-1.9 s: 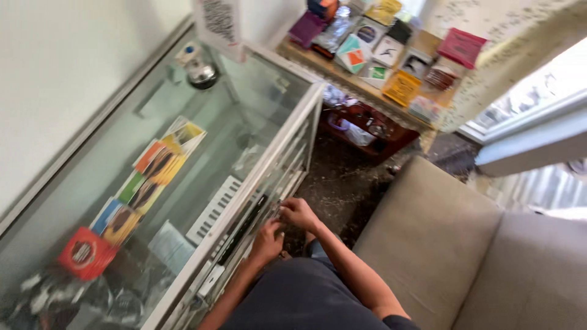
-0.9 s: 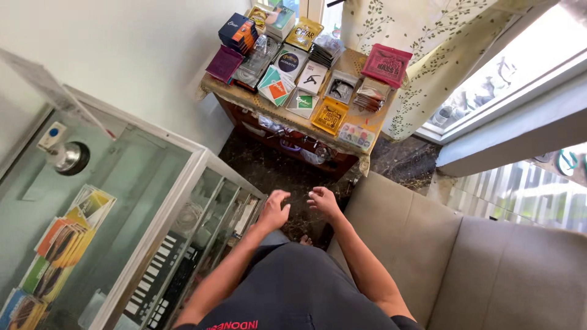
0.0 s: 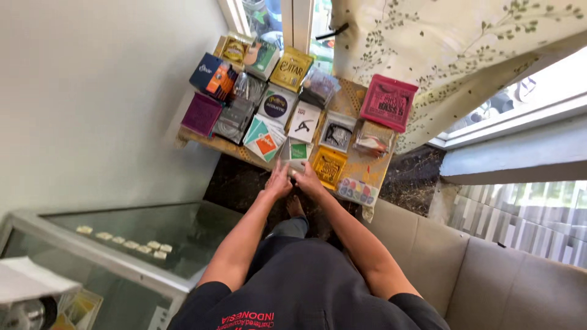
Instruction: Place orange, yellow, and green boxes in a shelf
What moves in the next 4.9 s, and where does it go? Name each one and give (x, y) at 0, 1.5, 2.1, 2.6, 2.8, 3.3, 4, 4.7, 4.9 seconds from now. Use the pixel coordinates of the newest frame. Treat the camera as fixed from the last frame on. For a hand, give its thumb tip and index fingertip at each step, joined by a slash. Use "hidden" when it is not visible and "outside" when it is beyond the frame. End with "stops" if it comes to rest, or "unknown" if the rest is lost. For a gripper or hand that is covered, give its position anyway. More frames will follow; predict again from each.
white and green string packets: (297, 151) (298, 160) (301, 206) (287, 269) (277, 277) (232, 319) outside (98, 307) (88, 310)
left hand: (290, 180)/(290, 163) (284, 173)/(287, 167) (293, 214)/(292, 214) (287, 285)/(283, 285) (280, 297)/(276, 292) outside outside outside outside
right hand: (290, 171)/(300, 161) (302, 167)/(303, 172) (310, 220)/(313, 216) (296, 286)/(299, 285) (288, 297)/(290, 298) outside outside (107, 323)/(109, 324) (99, 327)/outside

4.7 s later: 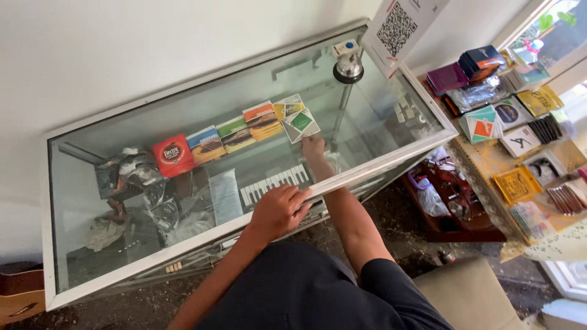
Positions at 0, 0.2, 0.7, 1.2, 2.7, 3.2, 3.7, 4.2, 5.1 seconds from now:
white and green string packets: (300, 125) (298, 120) (294, 112) (292, 109) (299, 112) stops
teal and orange string packets: (482, 126) (482, 126) (482, 126) (482, 126) (482, 126) (482, 126) (482, 126) (482, 126) (492, 135)
left hand: (310, 204)/(310, 189) (309, 203)/(310, 189) (307, 202)/(309, 193) (309, 202)/(310, 192) (346, 279)/(352, 273) (427, 264)/(431, 259) (472, 219)/(477, 217) (478, 150)/(472, 146) (482, 139)/(473, 138)
right hand: (304, 136)/(302, 139) (302, 133)/(299, 136) (300, 127)/(312, 121) (294, 125)/(310, 115) (348, 268)/(347, 267) (411, 262)/(409, 262) (449, 245)/(445, 245) (489, 180)/(482, 182) (496, 143)/(495, 147)

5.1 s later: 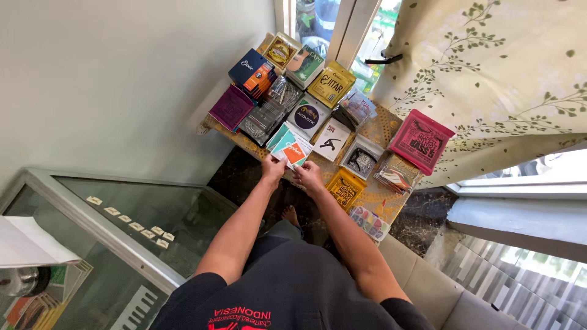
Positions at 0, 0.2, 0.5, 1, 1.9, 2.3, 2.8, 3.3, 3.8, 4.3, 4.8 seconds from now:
teal and orange string packets: (292, 151) (300, 158) (303, 196) (282, 280) (176, 308) (160, 255) (116, 236) (100, 235) (94, 236) (98, 230) (98, 230)
left hand: (289, 155)/(283, 154) (294, 166)/(288, 162) (292, 204)/(289, 201) (279, 292)/(276, 288) outside outside outside outside outside outside outside
right hand: (294, 165)/(299, 165) (304, 172)/(307, 170) (315, 208)/(315, 205) (290, 295)/(294, 284) (176, 320)/(190, 295) (167, 261)/(185, 246) (119, 250)/(134, 226) (106, 252)/(117, 228) (99, 253)/(112, 230) (104, 256)/(109, 231) (147, 296)/(150, 279)

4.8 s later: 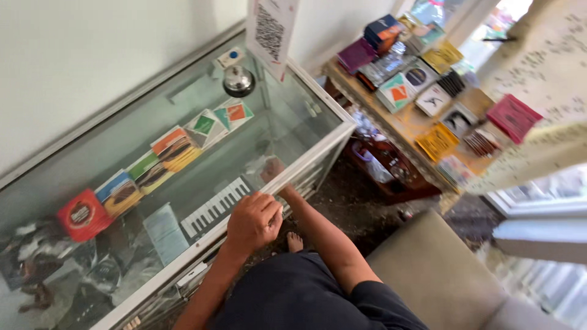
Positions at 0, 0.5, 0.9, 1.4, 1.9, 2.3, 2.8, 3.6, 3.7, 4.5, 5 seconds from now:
teal and orange string packets: (397, 93) (397, 93) (397, 93) (397, 93) (397, 93) (401, 88) (396, 91) (406, 107) (404, 114) (338, 182) (291, 181)
left hand: (279, 208)/(277, 211) (337, 224)/(334, 225) (382, 183)/(386, 179) (414, 123)/(412, 115) (396, 93)/(390, 85) (395, 85)/(386, 72) (393, 88)/(387, 82) (398, 96)/(391, 100) (393, 105)/(387, 110) (334, 199)/(331, 195) (284, 204)/(281, 202)
right hand: (263, 170)/(266, 159) (318, 213)/(317, 210) (363, 193)/(361, 192) (411, 154)/(409, 153) (412, 111)/(412, 111) (417, 87)/(432, 80) (412, 87)/(420, 83) (419, 104)/(421, 106) (420, 110)/(420, 112) (358, 192)/(357, 182) (293, 193)/(294, 195)

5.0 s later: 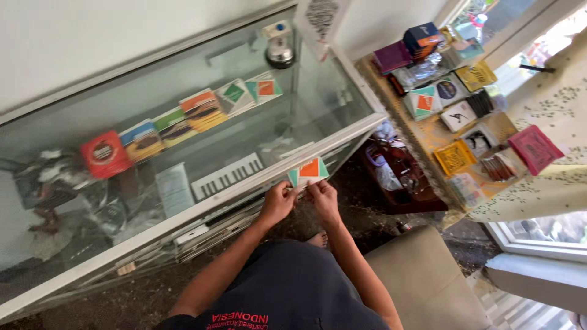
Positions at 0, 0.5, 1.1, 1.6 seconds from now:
teal and orange string packets: (308, 171) (289, 138) (277, 107) (266, 93)
left hand: (299, 190)/(295, 188) (278, 211)/(281, 204) (281, 198)/(285, 189) (277, 194)/(279, 190)
right hand: (309, 182)/(308, 185) (295, 148)/(293, 154) (279, 117)/(276, 120) (267, 107)/(267, 107)

